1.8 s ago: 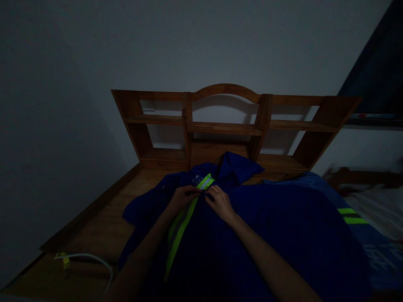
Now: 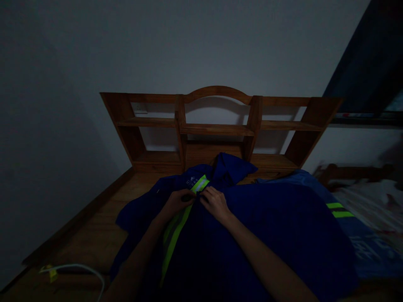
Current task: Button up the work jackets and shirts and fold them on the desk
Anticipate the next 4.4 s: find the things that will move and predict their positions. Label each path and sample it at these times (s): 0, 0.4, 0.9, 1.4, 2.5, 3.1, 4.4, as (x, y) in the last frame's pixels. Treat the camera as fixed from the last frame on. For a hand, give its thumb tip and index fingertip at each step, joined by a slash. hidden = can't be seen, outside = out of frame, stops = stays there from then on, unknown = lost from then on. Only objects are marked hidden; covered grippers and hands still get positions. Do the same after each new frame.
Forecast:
dark blue work jacket with reflective stripes: (222, 235) (222, 235) (222, 236) (222, 233) (217, 228) stops
left hand: (194, 200)/(197, 197) (194, 200)/(200, 194) (194, 196)/(199, 192) (193, 186)/(192, 182) (226, 201)/(227, 198) (224, 199)/(226, 199) (222, 199)/(225, 200)
right hand: (202, 198)/(200, 196) (202, 198)/(200, 196) (203, 196)/(201, 193) (228, 183)/(224, 178) (231, 201)/(229, 199) stops

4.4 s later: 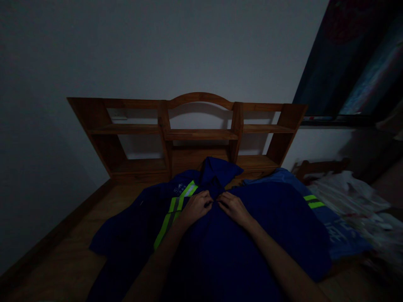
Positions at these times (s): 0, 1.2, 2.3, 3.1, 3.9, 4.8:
dark blue work jacket with reflective stripes: (208, 236) (207, 236) (207, 236) (207, 236) (207, 236) (194, 236)
left hand: (211, 204)/(214, 204) (214, 200)/(217, 200) (211, 197)/(216, 192) (211, 195)/(215, 194) (220, 203)/(217, 198) (228, 206)/(229, 203)
right hand: (220, 204)/(216, 202) (221, 199)/(218, 199) (225, 194)/(224, 195) (224, 195)/(222, 197) (223, 196)/(221, 198) (235, 209)/(229, 202)

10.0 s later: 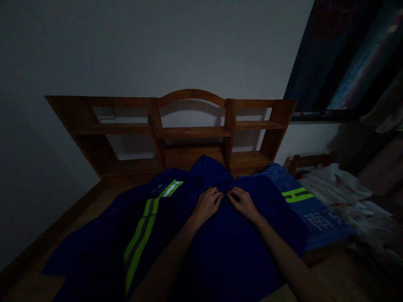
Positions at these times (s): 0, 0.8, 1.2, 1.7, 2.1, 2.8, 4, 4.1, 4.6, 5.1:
dark blue work jacket with reflective stripes: (190, 236) (193, 237) (192, 236) (192, 236) (191, 236) (188, 237) (177, 235) stops
left hand: (222, 197)/(225, 196) (222, 198)/(224, 195) (222, 199)/(221, 197) (220, 196)/(223, 196) (220, 195)/(223, 197) (215, 204)/(215, 202) (237, 202)/(238, 201) stops
right hand: (229, 195)/(227, 196) (229, 194)/(227, 196) (229, 195)/(227, 196) (229, 195)/(227, 196) (229, 194)/(228, 196) (267, 194)/(263, 190) (244, 203)/(237, 198) (244, 202)/(238, 197) (244, 202)/(237, 199) (243, 203)/(237, 193)

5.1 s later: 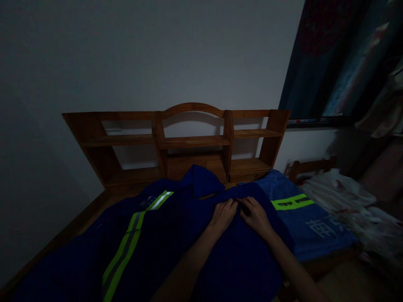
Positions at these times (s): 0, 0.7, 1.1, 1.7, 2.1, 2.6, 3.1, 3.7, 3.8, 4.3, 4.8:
right hand: (243, 210)/(237, 200) (242, 209)/(239, 208) (245, 208)/(240, 206) (245, 207)/(241, 206) (244, 209)/(242, 208) (243, 208)/(242, 208) (245, 207)/(240, 206) (247, 207)/(245, 205) (247, 207)/(246, 204) (248, 206)/(245, 197) (247, 207)/(244, 197)

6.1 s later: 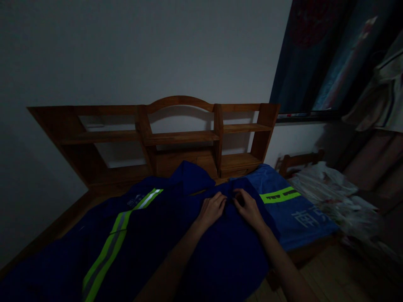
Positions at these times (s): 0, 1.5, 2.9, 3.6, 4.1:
left hand: (225, 201)/(228, 199) (227, 203)/(232, 197) (227, 203)/(231, 201) (227, 205)/(233, 199) (219, 194)/(221, 192)
right hand: (236, 199)/(234, 192) (236, 203)/(235, 203) (235, 203)/(232, 205) (234, 204)/(231, 202) (233, 205)/(231, 202)

